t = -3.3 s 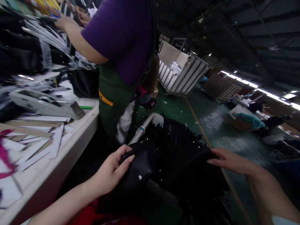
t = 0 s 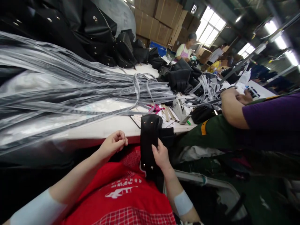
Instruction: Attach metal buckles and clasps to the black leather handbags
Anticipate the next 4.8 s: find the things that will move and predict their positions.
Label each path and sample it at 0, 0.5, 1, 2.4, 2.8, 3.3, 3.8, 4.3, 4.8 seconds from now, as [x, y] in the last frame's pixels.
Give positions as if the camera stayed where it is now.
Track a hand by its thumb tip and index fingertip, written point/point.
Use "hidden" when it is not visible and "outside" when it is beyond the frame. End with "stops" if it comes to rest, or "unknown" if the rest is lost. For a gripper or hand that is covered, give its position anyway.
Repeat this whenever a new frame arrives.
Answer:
black leather handbag with gold hardware: [151, 144] [170, 150] [162, 142] [152, 137] [163, 147] [161, 145] [160, 143] stops
left hand: [126, 141]/[123, 140] [138, 130]/[135, 129] [147, 147]/[145, 147] [154, 167]/[152, 170] [139, 145]/[140, 142] [143, 141]/[146, 140] [144, 141]/[147, 138] [146, 140]/[147, 136] [147, 140]/[147, 139]
right hand: [153, 145]/[155, 136] [180, 149]/[176, 141] [171, 141]/[169, 134] [159, 136]/[161, 127] [174, 141]/[171, 134] [172, 139]/[169, 131] [170, 138]/[167, 129] stops

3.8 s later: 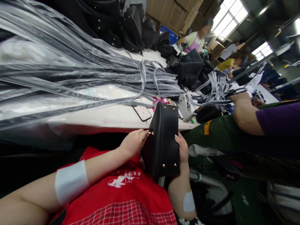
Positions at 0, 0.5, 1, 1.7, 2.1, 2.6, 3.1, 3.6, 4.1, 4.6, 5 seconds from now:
black leather handbag with gold hardware: [163, 140] [163, 140] [163, 139] [163, 138] [157, 145] [156, 145] [155, 146] [147, 139] [139, 144] [142, 169] [141, 164]
left hand: [147, 136]/[150, 133] [149, 135]/[150, 131] [150, 135]/[150, 134] [137, 130]/[140, 129] [142, 139]/[140, 141] [141, 141]/[141, 142] [137, 131]/[131, 136] [127, 127]/[124, 133] [111, 113]/[106, 123] [138, 144]/[124, 154] [139, 135]/[138, 142]
right hand: [175, 136]/[173, 126] [175, 135]/[173, 126] [174, 135]/[173, 125] [179, 135]/[178, 127] [170, 142]/[171, 133] [171, 136]/[165, 136] [166, 138]/[160, 138] [171, 133]/[177, 124] [160, 150]/[174, 116] [159, 205]/[142, 167] [148, 165]/[149, 139]

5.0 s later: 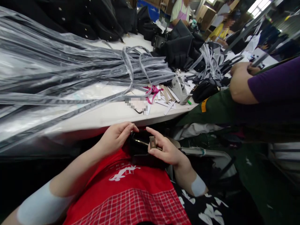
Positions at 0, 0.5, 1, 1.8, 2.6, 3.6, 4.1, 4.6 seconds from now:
black leather handbag with gold hardware: [143, 152] [146, 154] [144, 155] [144, 157] [150, 156] [140, 154] [142, 154] [143, 152]
left hand: [135, 126]/[136, 134] [148, 139]/[148, 134] [150, 138]/[150, 137] [145, 139]/[147, 140] [145, 145]/[142, 149] [135, 141]/[121, 143] [130, 145]/[122, 143] [132, 141]/[121, 140]
right hand: [149, 151]/[147, 129] [145, 148]/[149, 124] [144, 146]/[146, 127] [143, 146]/[143, 134] [152, 138]/[144, 136] [134, 142]/[135, 139] [134, 145]/[135, 140] [140, 138]/[141, 143]

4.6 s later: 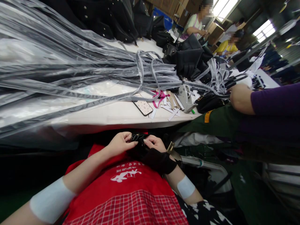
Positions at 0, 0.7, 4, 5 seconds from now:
black leather handbag with gold hardware: [145, 155] [144, 159] [194, 74] [194, 74]
left hand: [136, 143]/[126, 141] [137, 143]/[129, 145] [149, 138]/[140, 146] [156, 145]/[150, 146]
right hand: [144, 140]/[144, 146] [140, 145]/[142, 144] [215, 173]/[213, 173] [209, 180]/[209, 186]

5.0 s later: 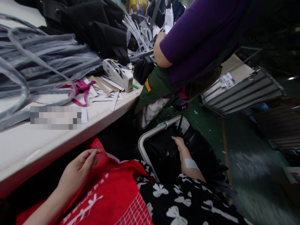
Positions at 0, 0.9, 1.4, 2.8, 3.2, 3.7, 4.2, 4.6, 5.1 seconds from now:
black leather handbag with gold hardware: [163, 147] [89, 171] [98, 165] [55, 196] [63, 189] [66, 185] [40, 201] [76, 180] [83, 178]
left hand: [99, 152]/[100, 154] [39, 161]/[56, 158] [71, 172]/[80, 173] [35, 161]/[46, 157] [50, 160]/[55, 162] [34, 165]/[42, 168] outside [61, 164]/[42, 178] [56, 184]/[53, 182]
right hand: [172, 134]/[174, 138] [49, 196]/[55, 188] [85, 142]/[91, 142] [63, 162]/[50, 153] [71, 157]/[59, 147] [68, 142]/[60, 147] [55, 191]/[49, 188] [69, 171]/[79, 174] [66, 179]/[63, 174]

